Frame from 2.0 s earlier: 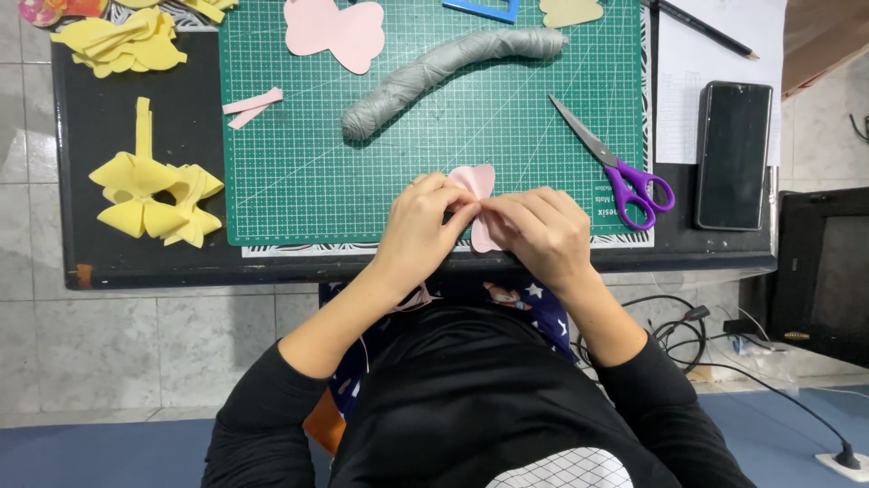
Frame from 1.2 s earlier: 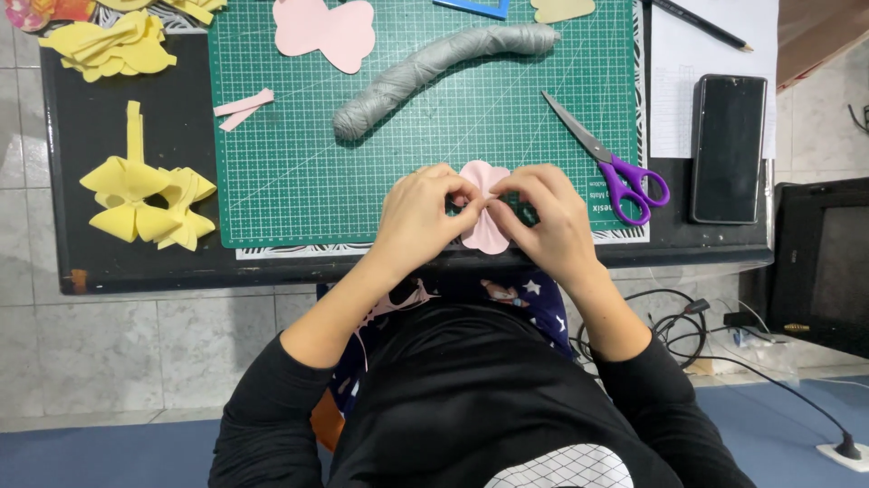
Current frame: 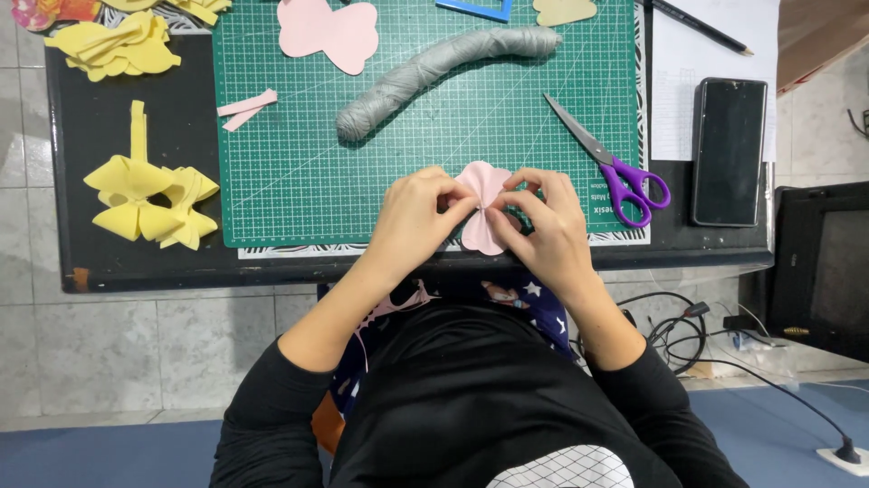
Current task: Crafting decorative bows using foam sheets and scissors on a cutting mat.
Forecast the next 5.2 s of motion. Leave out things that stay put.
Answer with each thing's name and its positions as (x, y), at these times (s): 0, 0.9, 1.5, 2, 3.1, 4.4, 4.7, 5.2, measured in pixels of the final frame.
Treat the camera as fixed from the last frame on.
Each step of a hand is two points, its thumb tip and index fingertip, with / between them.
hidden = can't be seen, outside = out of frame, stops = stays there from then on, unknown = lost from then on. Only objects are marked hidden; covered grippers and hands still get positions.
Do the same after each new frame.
left hand: (472, 203)/(468, 208) (485, 211)/(477, 213) (487, 211)/(487, 210) (481, 210)/(478, 209) (475, 204)/(470, 205) stops

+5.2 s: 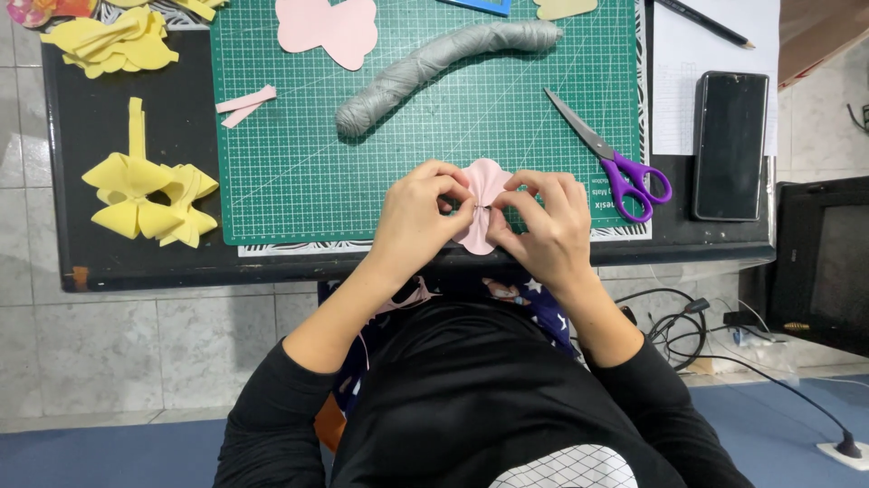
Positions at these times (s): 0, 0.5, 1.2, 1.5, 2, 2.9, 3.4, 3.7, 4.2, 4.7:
purple-handled scissors: (608, 156) (608, 156) (608, 159) (614, 158) (548, 284) (538, 280) (574, 264) (642, 158) (641, 169) (641, 169)
left hand: (475, 202)/(470, 204) (474, 196)/(470, 203) (481, 204)/(477, 201) (481, 204)/(479, 198) (478, 197)/(476, 195) (476, 198)/(475, 197) (475, 194)/(475, 194) (476, 185)/(479, 183) (482, 188)/(491, 185) (478, 114)/(483, 115)
right hand: (499, 199)/(499, 203) (500, 203)/(501, 205) (613, 175)/(615, 153) (639, 199)/(646, 144) (576, 309)/(561, 338) (577, 284)/(555, 329) (563, 301)/(569, 303) (630, 196)/(656, 141) (484, 201)/(497, 173) (616, 252)/(624, 239)

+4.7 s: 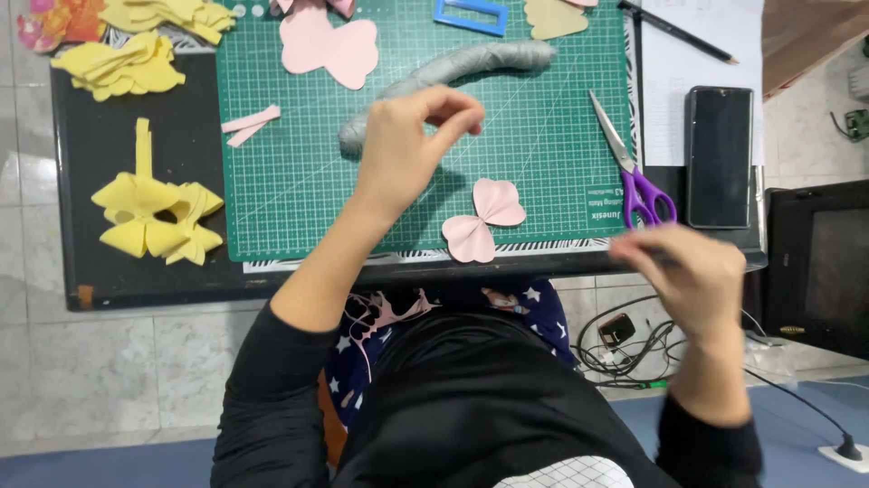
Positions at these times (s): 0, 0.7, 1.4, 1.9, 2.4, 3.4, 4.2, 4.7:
pink pleated foam bow: (483, 221) (483, 221) (488, 217) (488, 217) (489, 214) (494, 202) (498, 205) (506, 200)
left hand: (477, 117)/(482, 118) (585, 133)/(565, 132) (475, 209)/(460, 218) (428, 260)/(423, 263) (457, 209)/(455, 214) (478, 195)/(476, 188) (496, 189)/(485, 225) (491, 190)/(487, 214)
right hand: (612, 250)/(619, 237) (562, 246)/(559, 222) (520, 217)/(495, 200) (520, 208)/(499, 199) (518, 194)/(503, 194) (529, 203)/(528, 155) (508, 199)/(515, 195) (536, 216)/(544, 135)

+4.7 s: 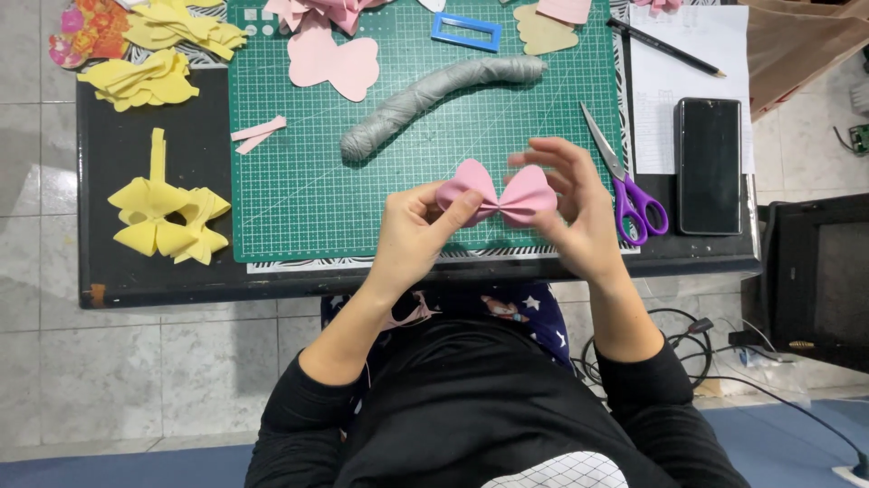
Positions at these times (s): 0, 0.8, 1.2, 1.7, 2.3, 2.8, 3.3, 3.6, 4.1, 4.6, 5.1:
pink pleated foam bow: (497, 203) (669, 80) outside outside outside stops
pink butterfly-shaped foam cutout: (333, 62) (333, 62) (333, 62) (333, 62) (333, 62) (333, 62) (333, 62) (333, 60) (325, 44) (334, 74) (466, 221)
thin pink foam strip: (257, 130) (257, 130) (257, 130) (257, 130) (257, 130) (258, 123) (571, 21) outside outside hidden hidden
left hand: (482, 193)/(479, 217) (408, 220)/(416, 191) (362, 261)/(369, 243) (362, 255)/(368, 238) (359, 267)/(362, 249) (327, 263)/(332, 253) (316, 93)/(318, 57) (295, 90)/(302, 53) (273, 57)/(275, 58) (277, 76)/(290, 64) (388, 160)/(374, 124)
right hand: (524, 218)/(534, 141) (727, 75)/(717, 78) outside (749, 6)/outside (370, 83)/(363, 71) (289, 109)/(279, 104) unknown

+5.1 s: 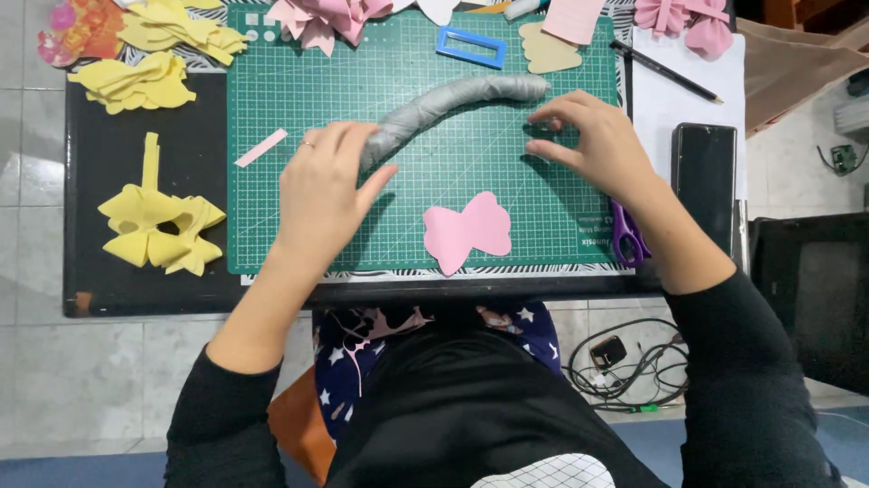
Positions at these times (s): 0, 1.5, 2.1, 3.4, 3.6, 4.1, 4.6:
pink butterfly-shaped foam cutout: (467, 232) (465, 209) stops
left hand: (391, 169)/(379, 133) (460, 236)/(452, 220) (461, 228)/(454, 224) (463, 222)/(458, 211) (461, 216)/(457, 212) (459, 213)/(454, 211) (464, 211)/(455, 199)
right hand: (532, 146)/(535, 123) (480, 230)/(484, 219) (485, 225)/(486, 220) (486, 225)/(485, 209) (482, 218)/(483, 208) (480, 215)/(487, 208) (480, 213)/(483, 197)

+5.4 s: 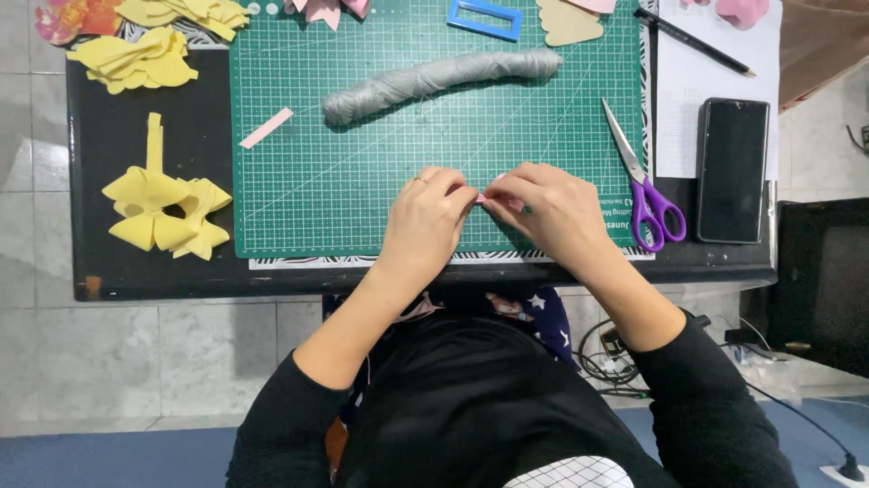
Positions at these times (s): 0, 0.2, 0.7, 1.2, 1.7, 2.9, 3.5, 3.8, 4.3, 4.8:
pink butterfly-shaped foam cutout: (481, 198) (482, 198) (487, 201) (492, 167) (522, 128) (516, 120) (536, 165) (509, 151) (517, 156) (523, 158)
left hand: (476, 198)/(471, 200) (480, 198)/(471, 201) (476, 196)/(471, 201) (482, 172)/(480, 167) (511, 135)/(519, 133) (503, 126)/(499, 129) (524, 152)/(521, 146) (497, 133)/(496, 135) (510, 147)/(506, 144) (513, 147)/(510, 144)
right hand: (491, 197)/(495, 191) (491, 197)/(494, 193) (532, 149)/(536, 134) (546, 120)/(553, 114) (619, 132)/(623, 119) (538, 146)/(537, 142) (530, 80)/(534, 78) (526, 203)/(510, 201) (526, 216)/(504, 211) (518, 182)/(522, 177)

